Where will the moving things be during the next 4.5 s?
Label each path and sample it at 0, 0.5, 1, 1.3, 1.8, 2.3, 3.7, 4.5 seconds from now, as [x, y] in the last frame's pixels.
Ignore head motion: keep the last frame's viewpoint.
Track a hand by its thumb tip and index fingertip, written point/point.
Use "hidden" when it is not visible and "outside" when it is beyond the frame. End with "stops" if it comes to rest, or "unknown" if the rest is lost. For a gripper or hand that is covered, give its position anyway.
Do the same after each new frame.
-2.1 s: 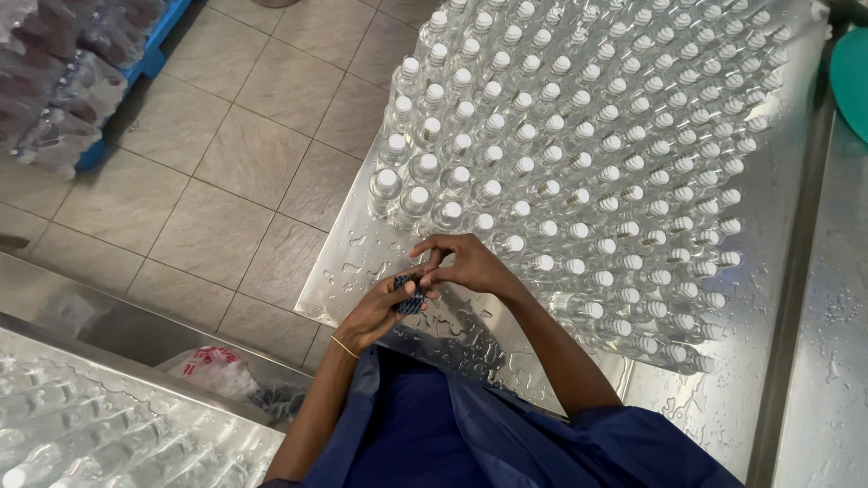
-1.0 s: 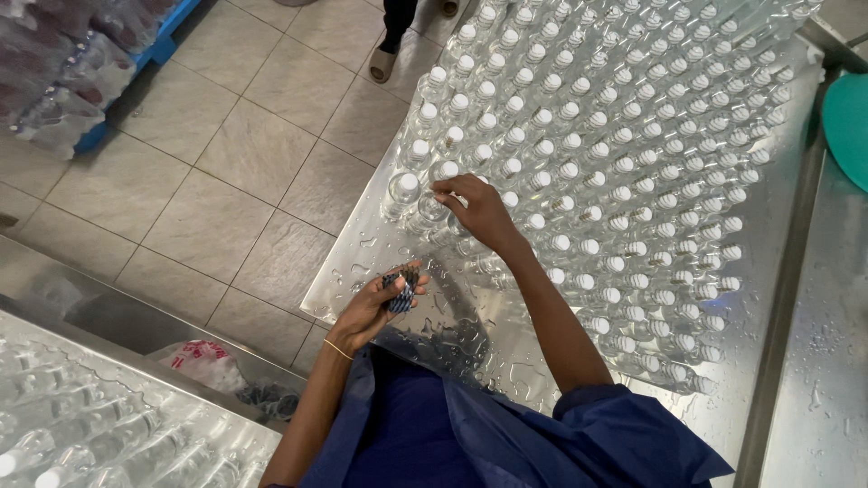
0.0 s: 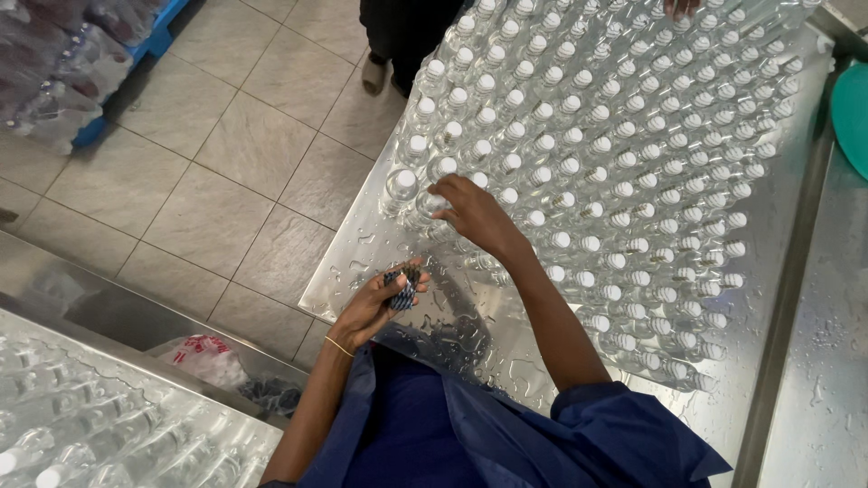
stack of blue printed cap seals: [401, 290] [403, 287] [406, 289] [402, 288] [401, 289] [386, 282] [373, 274] [365, 271]
clear plastic cap seal: hidden hidden hidden hidden [409, 263] [398, 192] [403, 178] [406, 181]
left hand: [406, 277]/[420, 262] [406, 273]/[420, 260] [412, 276]/[428, 265] [408, 273]/[426, 263] [407, 273]/[425, 262] [390, 268]/[406, 255] [374, 257]/[391, 247] [364, 258]/[379, 252]
right hand: [433, 215]/[430, 193] [442, 213]/[428, 181] [416, 276]/[406, 252] [411, 268]/[403, 255] [414, 270]/[405, 252] [400, 204]/[390, 188] [404, 189]/[392, 163] [397, 277]/[416, 266]

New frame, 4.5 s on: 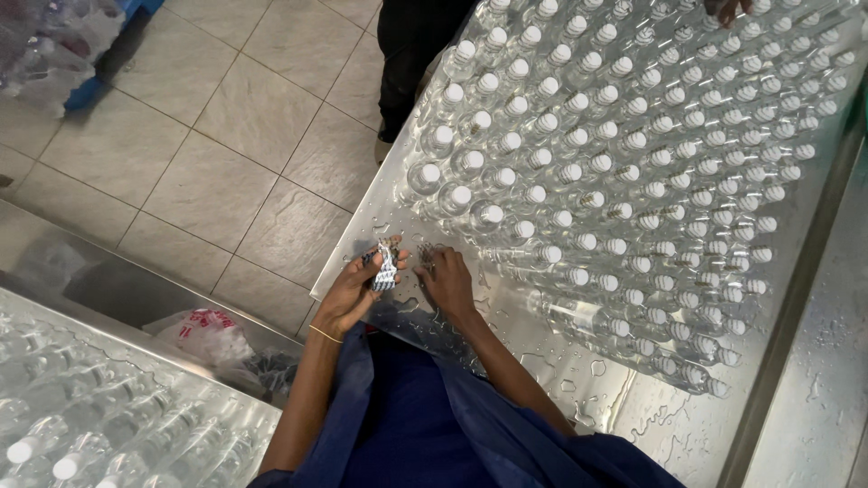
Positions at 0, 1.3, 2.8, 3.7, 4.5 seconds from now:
stack of blue printed cap seals: [384, 267] [454, 465] outside outside outside
clear plastic cap seal: hidden [459, 423] outside [471, 226] [466, 192]
left hand: [384, 254]/[398, 246] [453, 470]/[459, 426] outside outside outside/[347, 445]
right hand: [413, 269]/[433, 258] [467, 417]/[463, 412] outside [466, 223]/[475, 212] [469, 197]/[457, 185]

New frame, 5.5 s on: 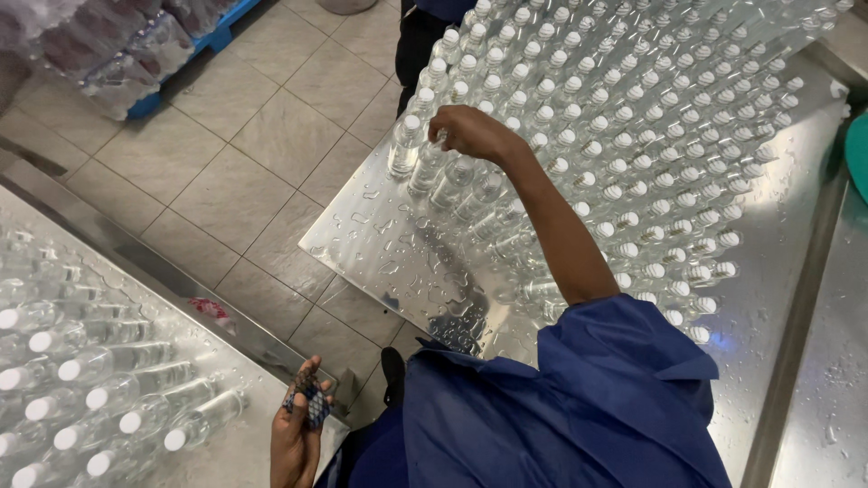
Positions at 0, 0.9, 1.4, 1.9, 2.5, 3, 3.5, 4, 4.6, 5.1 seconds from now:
stack of blue printed cap seals: [309, 401] [313, 394] [311, 391] [314, 391] [309, 410] [304, 415] [301, 420] [294, 435] [282, 450] outside
left hand: [299, 395]/[308, 365] [304, 386]/[310, 360] [302, 386]/[308, 360] [305, 385]/[311, 359] [298, 402]/[304, 373] [293, 408]/[298, 378] [291, 414]/[297, 384] [283, 429]/[288, 400] [262, 450]/[273, 408] outside
right hand: [446, 146]/[435, 145] [458, 134]/[429, 141] [443, 149]/[449, 144] [445, 164]/[421, 133] [415, 155]/[410, 105] [410, 148]/[409, 89] [419, 110]/[427, 56] [422, 68]/[444, 23] [348, 268]/[339, 242] outside

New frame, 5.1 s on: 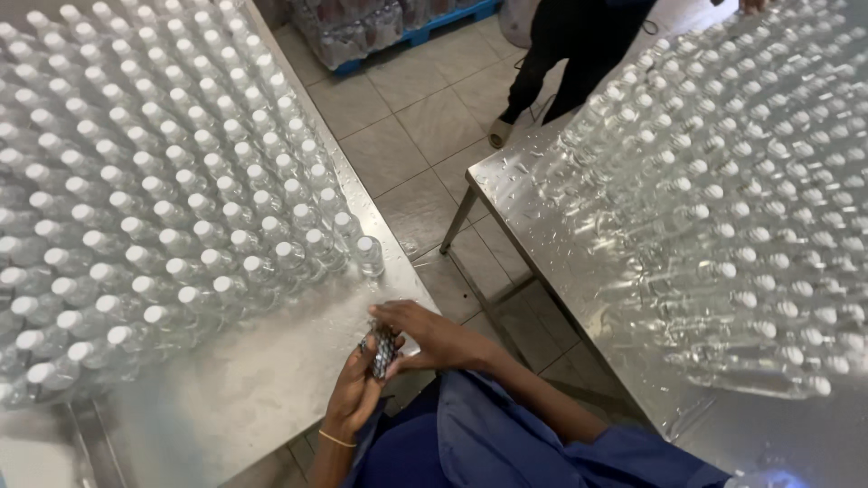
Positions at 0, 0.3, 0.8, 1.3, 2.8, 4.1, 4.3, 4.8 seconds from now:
stack of blue printed cap seals: [381, 350] [331, 408] [331, 425] [350, 395] [357, 342] [277, 408] [281, 396] [286, 370]
clear plastic cap seal: hidden hidden hidden hidden hidden hidden [289, 372] [363, 236]
left hand: [372, 338]/[393, 329] [320, 388]/[343, 377] [329, 412]/[341, 398] [347, 383]/[358, 369] [345, 330]/[357, 309] [279, 398]/[305, 381] [283, 385]/[307, 369] [285, 358]/[305, 341]
right hand: [391, 376]/[370, 310] [336, 434]/[313, 372] [335, 445]/[316, 402] [357, 418]/[337, 364] [525, 260]/[525, 251] [281, 397]/[272, 374] [291, 377]/[279, 360] [367, 237]/[364, 221]

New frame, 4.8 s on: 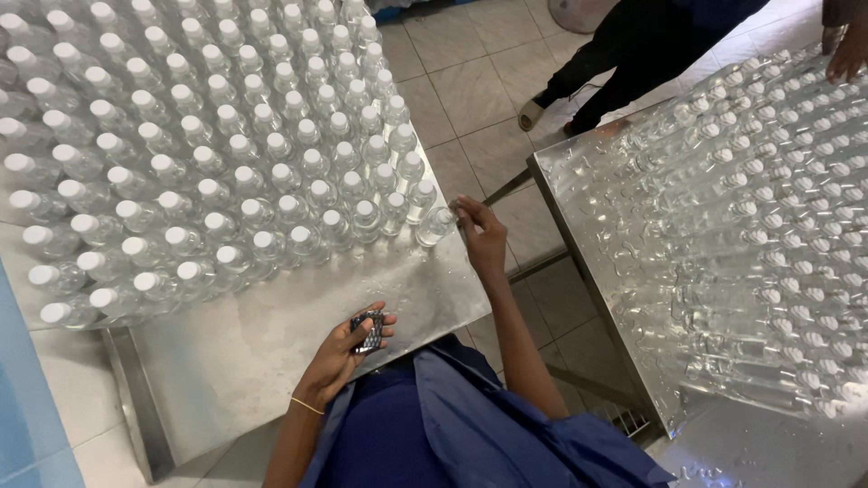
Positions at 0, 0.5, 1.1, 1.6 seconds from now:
right hand: [459, 212]/[460, 195] [451, 212]/[446, 200] [445, 224]/[446, 215] [444, 226]/[444, 206]

